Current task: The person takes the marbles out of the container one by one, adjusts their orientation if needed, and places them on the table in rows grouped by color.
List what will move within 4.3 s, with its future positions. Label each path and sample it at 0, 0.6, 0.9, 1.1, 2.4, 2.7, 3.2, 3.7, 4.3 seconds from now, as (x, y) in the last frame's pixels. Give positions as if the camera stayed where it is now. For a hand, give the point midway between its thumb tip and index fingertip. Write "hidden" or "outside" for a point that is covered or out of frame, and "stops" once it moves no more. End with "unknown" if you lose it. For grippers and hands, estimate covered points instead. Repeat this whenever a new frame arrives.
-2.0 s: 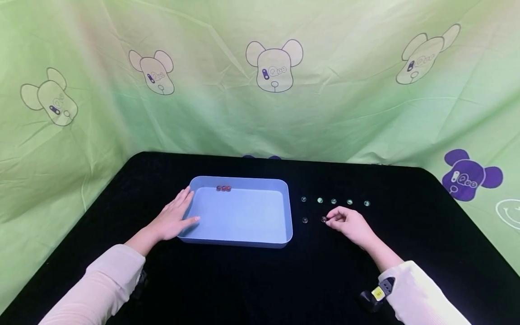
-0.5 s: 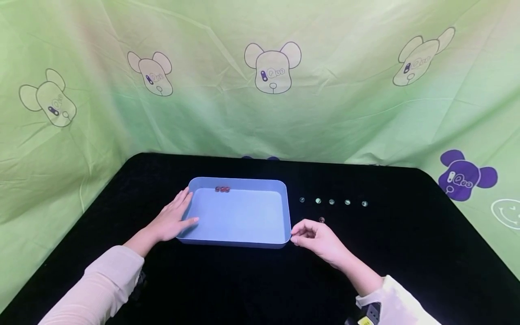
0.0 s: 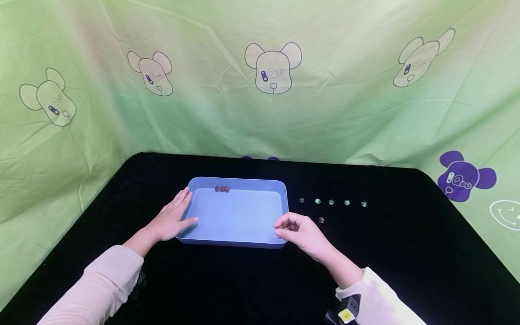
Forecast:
right hand: (289, 230) (263, 217) (257, 212) (253, 207) (244, 186) (245, 184) (244, 183) (246, 183) (242, 187)

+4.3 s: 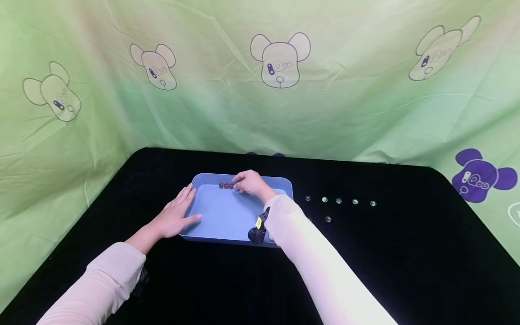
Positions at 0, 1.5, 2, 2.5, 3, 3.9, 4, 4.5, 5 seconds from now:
red glass marble: (231, 186) (231, 185) (233, 186) (236, 187) (240, 188) (238, 194) (239, 195) (249, 203) (259, 211)
right hand: (247, 185) (247, 189) (248, 190) (251, 191) (254, 189) (252, 193) (253, 195) (262, 203) (272, 213)

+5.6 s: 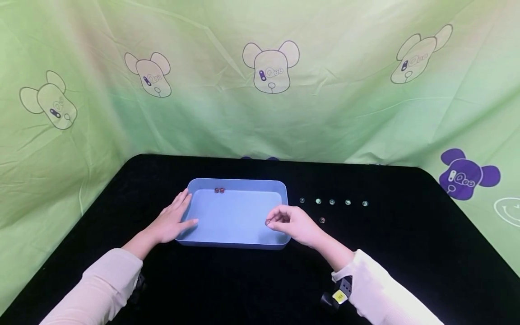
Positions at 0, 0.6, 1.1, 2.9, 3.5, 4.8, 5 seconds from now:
red glass marble: (267, 223) (286, 230) (306, 235) (337, 223) (337, 219) stops
right hand: (281, 223) (300, 231) (319, 235) (351, 225) (351, 220) stops

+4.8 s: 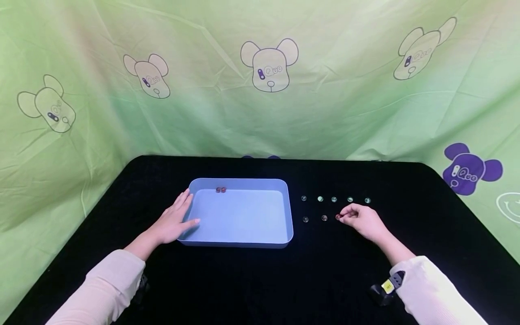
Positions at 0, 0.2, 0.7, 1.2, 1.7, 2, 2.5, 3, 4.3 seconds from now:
right hand: (354, 217) (356, 219) (348, 228) (323, 232) (299, 234) (282, 229) (257, 212) (243, 192) (241, 181)

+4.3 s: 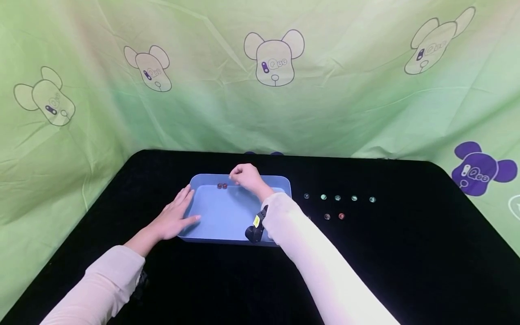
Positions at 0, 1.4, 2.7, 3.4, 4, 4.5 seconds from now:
dark red glass marble: (224, 186) (224, 185) (228, 187) (230, 190) (243, 203) (262, 214)
right hand: (244, 178) (239, 185) (243, 187) (244, 189) (256, 203) (276, 214)

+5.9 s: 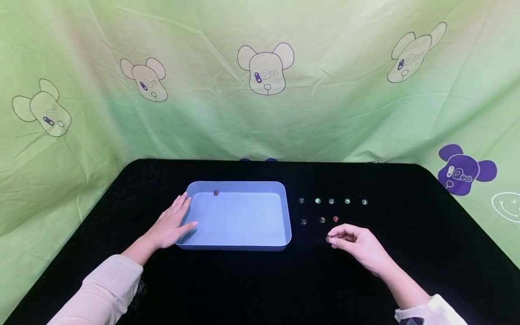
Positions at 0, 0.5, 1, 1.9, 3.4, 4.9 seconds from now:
dark red glass marble: (328, 239) (340, 239) (352, 229) (353, 218) stops
right hand: (342, 238) (355, 238) (366, 229) (367, 217) (355, 229) (275, 216)

